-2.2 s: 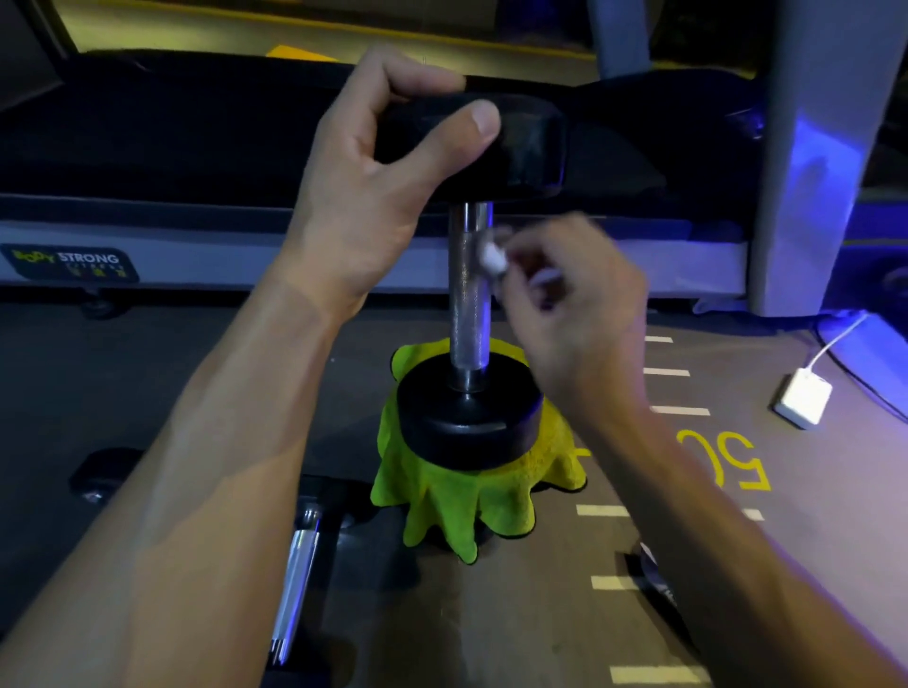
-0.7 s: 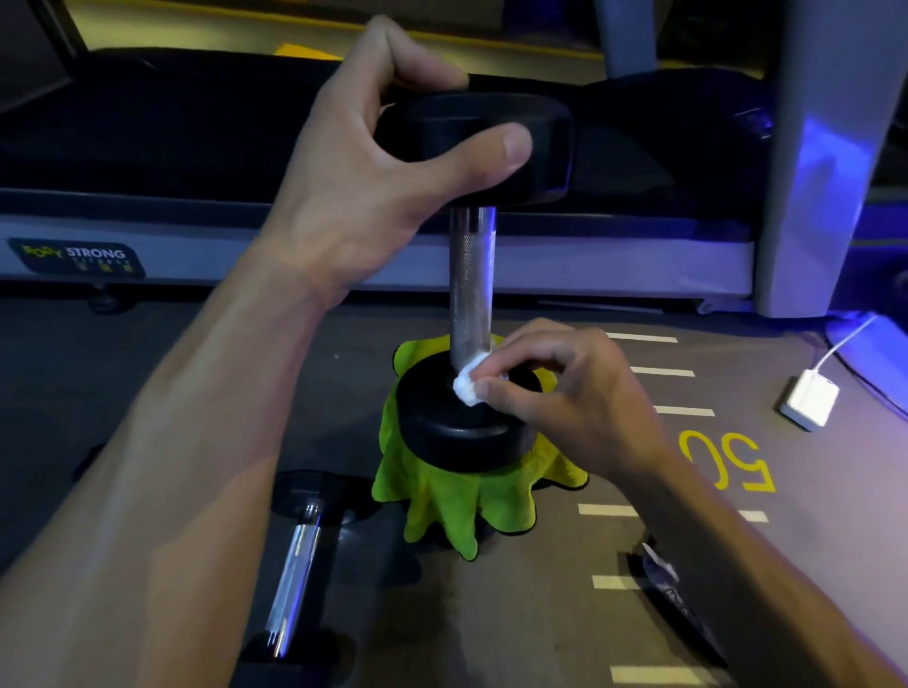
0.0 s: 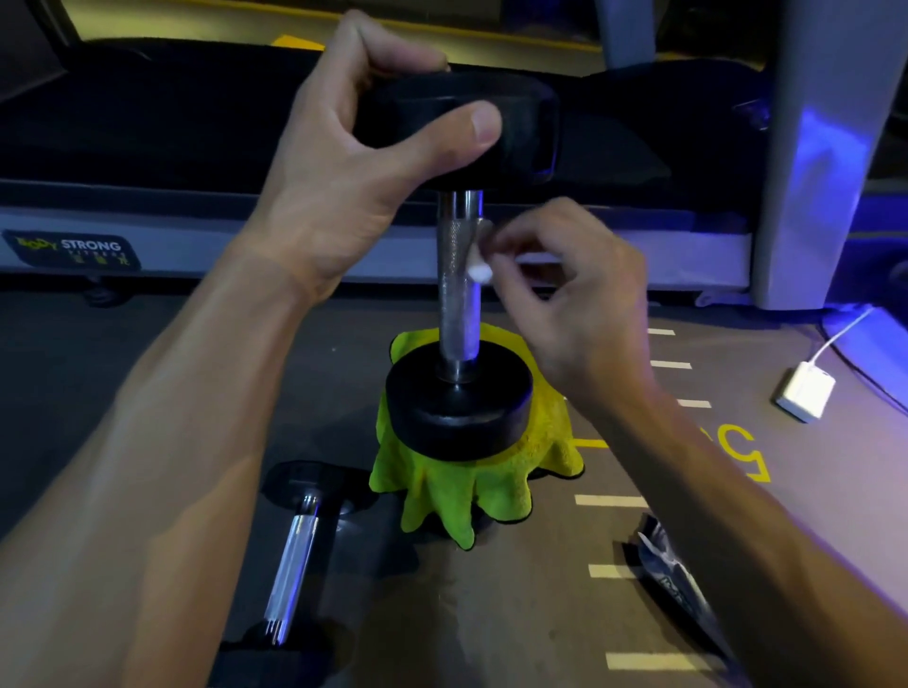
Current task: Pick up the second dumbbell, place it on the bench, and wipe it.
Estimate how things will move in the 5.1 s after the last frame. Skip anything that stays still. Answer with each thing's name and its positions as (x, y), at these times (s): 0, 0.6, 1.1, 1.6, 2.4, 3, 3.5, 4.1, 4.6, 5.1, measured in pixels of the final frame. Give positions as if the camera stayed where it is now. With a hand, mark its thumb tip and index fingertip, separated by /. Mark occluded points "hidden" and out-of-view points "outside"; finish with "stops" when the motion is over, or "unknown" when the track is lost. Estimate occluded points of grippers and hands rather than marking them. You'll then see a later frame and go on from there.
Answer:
black dumbbell with chrome handle: (458, 272) (453, 276) (442, 264) (452, 277) (451, 275) (449, 273) (450, 278) (453, 278) (447, 284) (445, 279)
white wet wipe: (480, 270) (438, 235) (452, 276) (462, 372) (448, 278) (444, 302) (531, 323) (452, 279) (441, 236) (454, 219)
left hand: (489, 130)/(435, 88) (472, 122)/(418, 89) (448, 116)/(399, 83) (463, 129)/(415, 86) (440, 115)/(418, 74) (434, 109)/(412, 71) (450, 109)/(422, 68) (466, 107)/(434, 73) (466, 111)/(434, 71) (461, 118)/(437, 80)
right hand: (505, 259)/(500, 259) (468, 241)/(468, 234) (469, 299)/(462, 264) (467, 378)/(474, 379) (448, 269)/(463, 267) (450, 288)/(468, 297) (516, 266)/(533, 298) (541, 239)/(467, 273) (469, 235)/(448, 249) (435, 220)/(428, 234)

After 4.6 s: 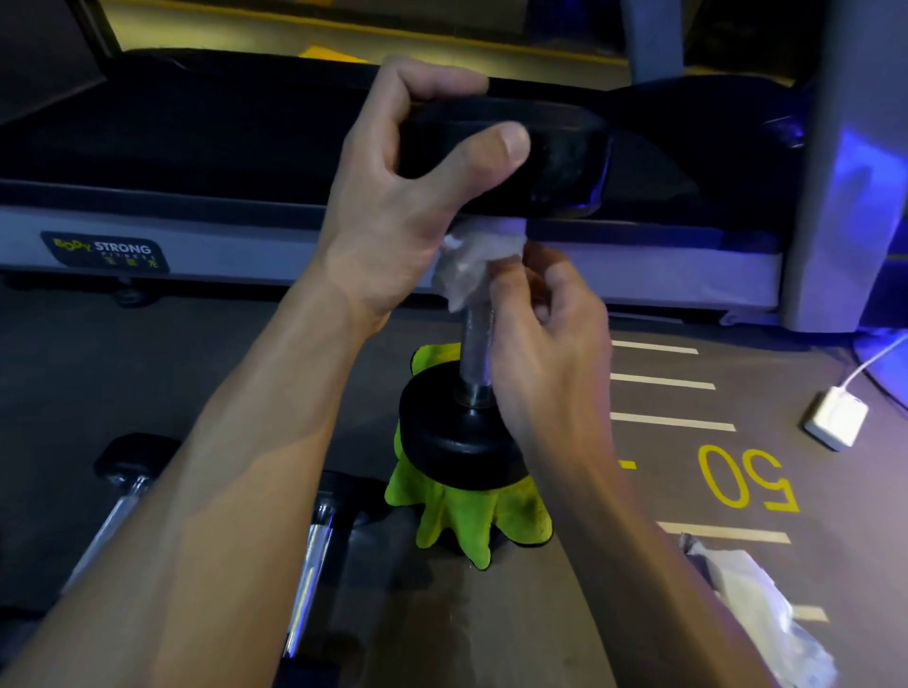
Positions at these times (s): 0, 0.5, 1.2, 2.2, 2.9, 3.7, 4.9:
black dumbbell with chrome handle: (482, 305) (480, 301) (490, 296) (492, 300) (510, 302) (483, 281) (487, 295)
white wet wipe: (475, 255) (488, 238) (507, 238) (476, 269) (480, 334) (474, 336) (471, 376)
left hand: (512, 133)/(479, 92) (508, 140)/(481, 101) (541, 135)/(499, 103) (526, 143)/(486, 112) (575, 145)/(526, 108) (504, 118)/(454, 97) (534, 115)/(467, 97)
right hand: (505, 255)/(482, 268) (470, 238)/(461, 252) (473, 243)/(470, 265) (523, 234)/(474, 257) (547, 256)/(480, 365) (483, 309)/(459, 326) (443, 385)/(475, 387)

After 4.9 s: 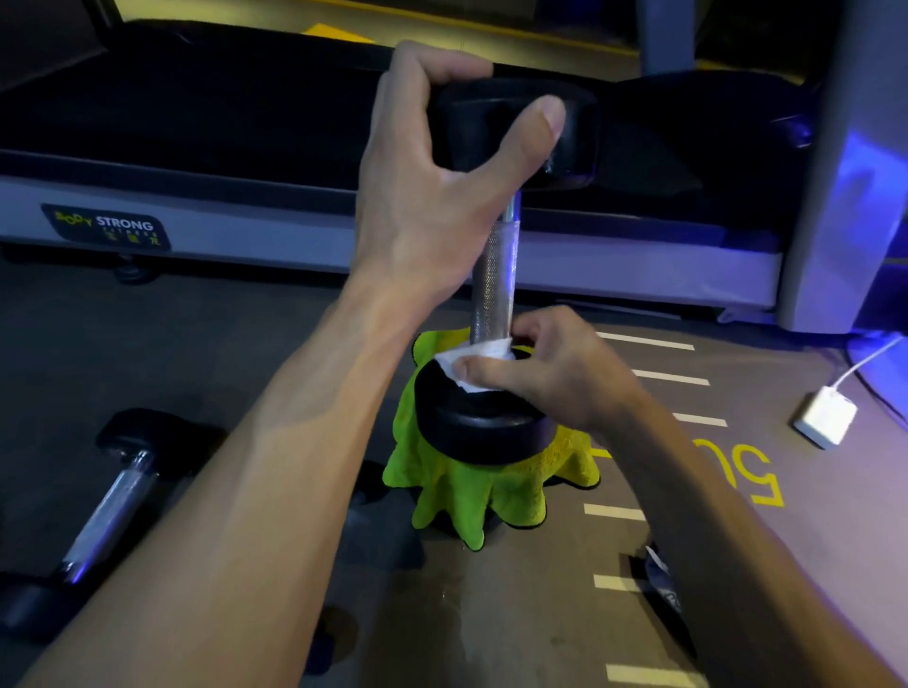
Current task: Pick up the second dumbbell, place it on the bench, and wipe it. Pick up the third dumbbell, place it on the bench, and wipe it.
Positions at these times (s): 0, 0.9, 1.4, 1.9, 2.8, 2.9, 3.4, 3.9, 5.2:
black dumbbell with chrome handle: (494, 281) (513, 293) (517, 291) (498, 284) (476, 279) (469, 280) (469, 290) (431, 319) (171, 521)
white wet wipe: (474, 360) (479, 352) (501, 360) (504, 340) (461, 307) (475, 334) (483, 374) (503, 387) (286, 552)
left hand: (548, 104)/(483, 83) (598, 128)/(528, 91) (592, 124)/(525, 86) (552, 110)/(490, 87) (499, 113)/(456, 89) (486, 121)/(449, 94) (499, 336)/(454, 269) (436, 306)/(448, 323) (131, 471)/(111, 482)
right hand: (447, 368)/(477, 372) (468, 341)/(487, 317) (474, 363)/(518, 318) (503, 340)/(477, 354) (488, 266)/(446, 338) (473, 305)/(469, 373) (470, 365)/(453, 365) (528, 383)/(483, 382) (308, 532)/(277, 542)

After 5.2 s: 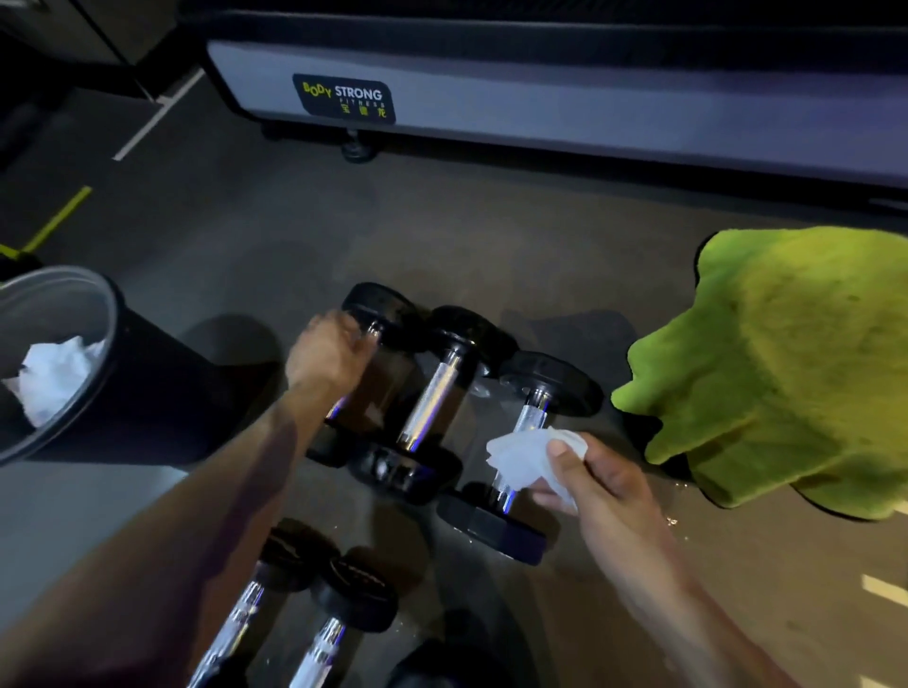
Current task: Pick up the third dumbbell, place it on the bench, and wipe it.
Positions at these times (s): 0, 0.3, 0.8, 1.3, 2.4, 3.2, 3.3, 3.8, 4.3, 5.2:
black dumbbell with chrome handle: (350, 372) (351, 374) (484, 264) outside outside outside outside outside outside outside
white wet wipe: (533, 458) (530, 456) (683, 404) outside outside outside outside outside outside outside
left hand: (376, 341)/(361, 347) (370, 361)/(359, 372) (497, 198)/(510, 211) outside outside unknown
right hand: (556, 444)/(526, 447) (551, 450)/(522, 436) (739, 411)/(689, 398) outside outside outside outside outside outside outside

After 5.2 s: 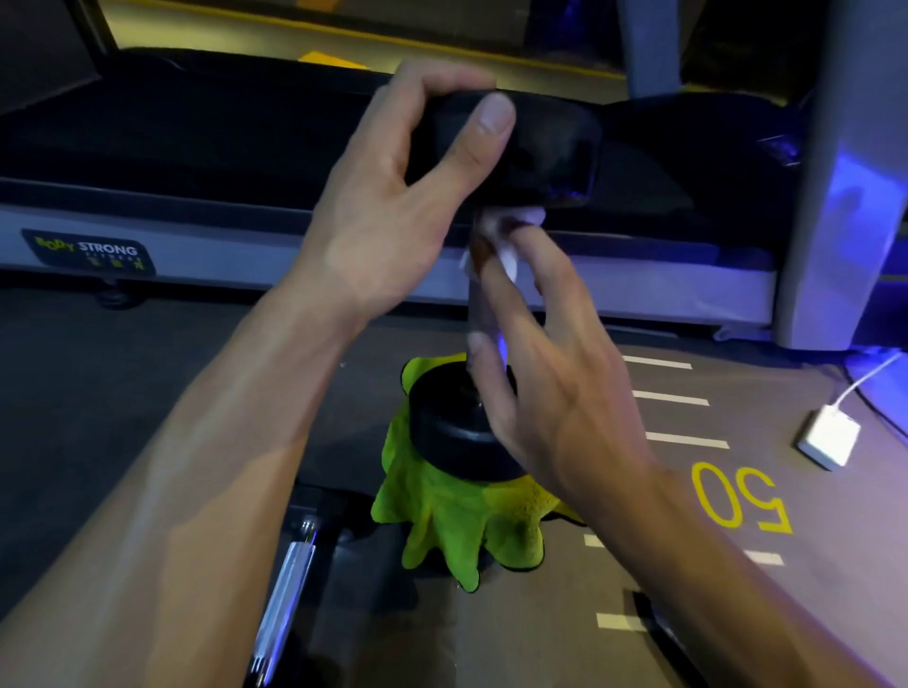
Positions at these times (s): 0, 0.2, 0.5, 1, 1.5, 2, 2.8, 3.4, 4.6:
black dumbbell with chrome handle: (490, 291) (486, 292) (473, 291) (471, 289) (472, 296) (471, 293) (474, 305) (470, 297) (457, 300)
white wet wipe: (497, 244) (494, 242) (480, 263) (466, 310) (470, 382) (470, 370) (485, 252) (465, 396) (454, 312)
left hand: (495, 107)/(492, 95) (476, 108)/(479, 94) (450, 108)/(447, 97) (473, 126)/(447, 99) (473, 132)/(451, 101) (467, 129)/(445, 99) (463, 128)/(453, 98) (456, 129)/(447, 102) (476, 130)/(433, 106)
right hand: (485, 331)/(492, 256) (487, 321)/(488, 250) (479, 314)/(471, 261) (495, 351)/(462, 309) (497, 381)/(471, 392) (495, 377)/(469, 366) (505, 303)/(497, 257) (494, 401)/(460, 393) (492, 323)/(473, 302)

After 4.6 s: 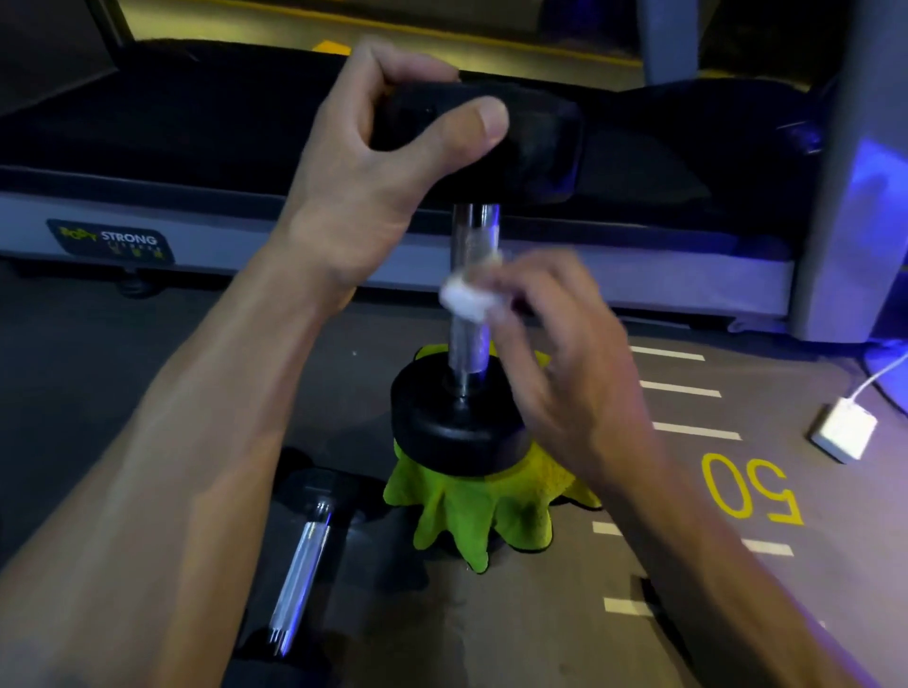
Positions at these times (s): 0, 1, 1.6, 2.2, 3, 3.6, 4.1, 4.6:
black dumbbell with chrome handle: (472, 284) (472, 283) (479, 287) (473, 292) (462, 297) (535, 332) (526, 301) (521, 302)
white wet wipe: (468, 296) (480, 284) (445, 387) (475, 295) (479, 293) (555, 309) (528, 391) (508, 270)
left hand: (494, 115)/(451, 92) (480, 107)/(450, 82) (504, 114)/(466, 87) (487, 115)/(463, 82) (492, 158)/(427, 84) (598, 204)/(512, 127) (565, 149)/(495, 120) (566, 147)/(495, 116)
right hand: (506, 308)/(488, 287) (470, 359)/(481, 275) (469, 408)/(450, 398) (490, 293)/(496, 287) (473, 321)/(483, 303) (536, 335)/(564, 314) (531, 395)/(523, 399) (518, 271)/(530, 262)

